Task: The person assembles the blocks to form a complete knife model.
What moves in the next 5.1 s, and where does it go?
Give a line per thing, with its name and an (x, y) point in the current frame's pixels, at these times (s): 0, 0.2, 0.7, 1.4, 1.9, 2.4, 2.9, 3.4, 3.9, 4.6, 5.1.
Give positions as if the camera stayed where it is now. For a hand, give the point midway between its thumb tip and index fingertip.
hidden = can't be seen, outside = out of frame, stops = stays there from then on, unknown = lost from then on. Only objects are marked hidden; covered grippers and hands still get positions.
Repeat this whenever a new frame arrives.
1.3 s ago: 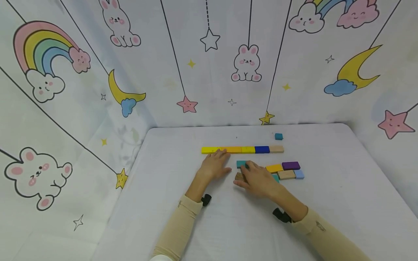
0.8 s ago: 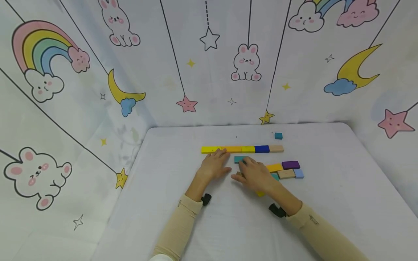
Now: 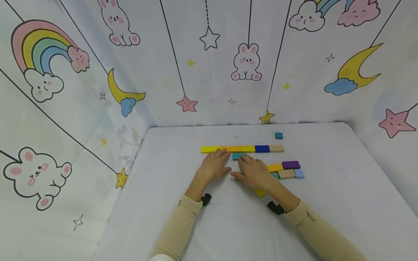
brown wooden block: (241, 177) (241, 177) (241, 177) (241, 177) (241, 177) (241, 177) (241, 177) (243, 178) (243, 177) (246, 173) (249, 169)
right hand: (237, 167) (237, 167) (236, 166) (236, 165) (237, 170) (237, 179) (236, 187) (239, 194) (236, 191) (237, 186) (241, 183)

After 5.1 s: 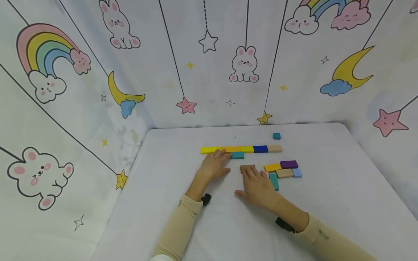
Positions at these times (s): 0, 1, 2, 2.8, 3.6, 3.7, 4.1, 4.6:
brown wooden block: (248, 169) (251, 163) (252, 159) hidden (251, 155) stops
right hand: (241, 182) (245, 175) (246, 172) unknown

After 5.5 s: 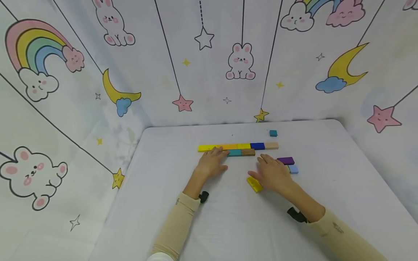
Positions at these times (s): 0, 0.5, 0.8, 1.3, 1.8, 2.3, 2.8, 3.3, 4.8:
orange rectangular block: (271, 163) (271, 163) (269, 164) (269, 163) (268, 161) (266, 158) (265, 156) (265, 154) (262, 151)
right hand: (255, 167) (265, 172) (267, 175) (266, 175) (264, 173) (262, 171) (261, 168) (260, 165) (257, 163)

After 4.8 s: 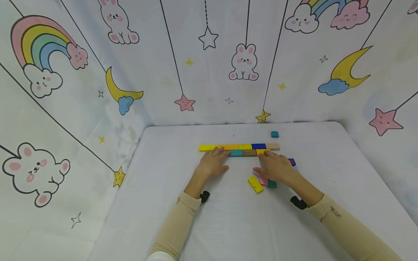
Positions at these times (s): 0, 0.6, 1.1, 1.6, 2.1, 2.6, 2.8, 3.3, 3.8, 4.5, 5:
small teal cube: (275, 134) (275, 134) (275, 134) (275, 134) (275, 134) (274, 134) (274, 134) (276, 135) (280, 136) (286, 141) (287, 145)
right hand: (259, 164) (259, 164) (260, 161) (266, 153) (271, 146) (272, 139) (273, 139) (274, 141) (279, 142) (285, 147) (285, 152)

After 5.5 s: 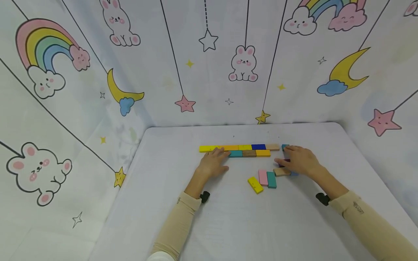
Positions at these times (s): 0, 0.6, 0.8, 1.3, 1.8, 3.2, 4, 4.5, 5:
small teal cube: (285, 147) (285, 149) (285, 150) (284, 152) (281, 153) (274, 152) stops
right hand: (283, 155) (282, 159) (281, 160) (281, 162) (278, 162) (273, 160) (273, 162) (265, 177) (255, 189)

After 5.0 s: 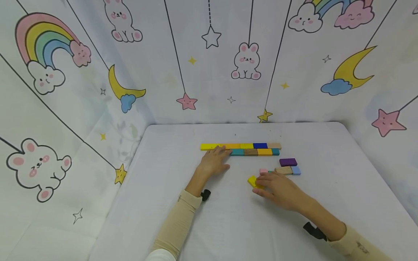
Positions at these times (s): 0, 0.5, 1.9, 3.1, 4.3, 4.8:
yellow rectangular block: (255, 183) (251, 182) (239, 173) hidden (237, 159) (237, 157)
right hand: (257, 189) (251, 186) (238, 185) unknown

